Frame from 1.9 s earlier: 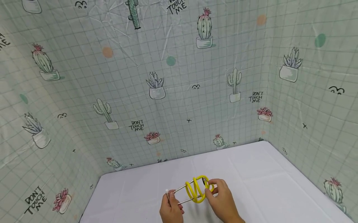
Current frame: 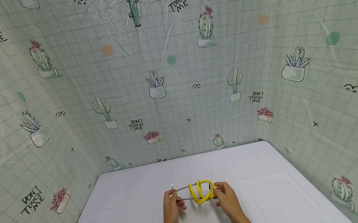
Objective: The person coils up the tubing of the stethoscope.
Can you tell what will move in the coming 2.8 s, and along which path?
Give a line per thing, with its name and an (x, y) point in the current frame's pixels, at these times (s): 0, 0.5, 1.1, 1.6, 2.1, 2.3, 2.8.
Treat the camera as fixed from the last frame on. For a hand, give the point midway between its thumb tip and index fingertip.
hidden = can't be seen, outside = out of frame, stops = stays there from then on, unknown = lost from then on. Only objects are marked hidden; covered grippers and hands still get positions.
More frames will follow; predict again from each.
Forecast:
stethoscope with yellow tubing: (197, 192) (199, 190) (200, 186) (201, 182) (202, 179) stops
left hand: (176, 190) (179, 187) (181, 186) (184, 182) (185, 179) stops
right hand: (215, 185) (216, 183) (219, 180) (220, 177) (219, 174) stops

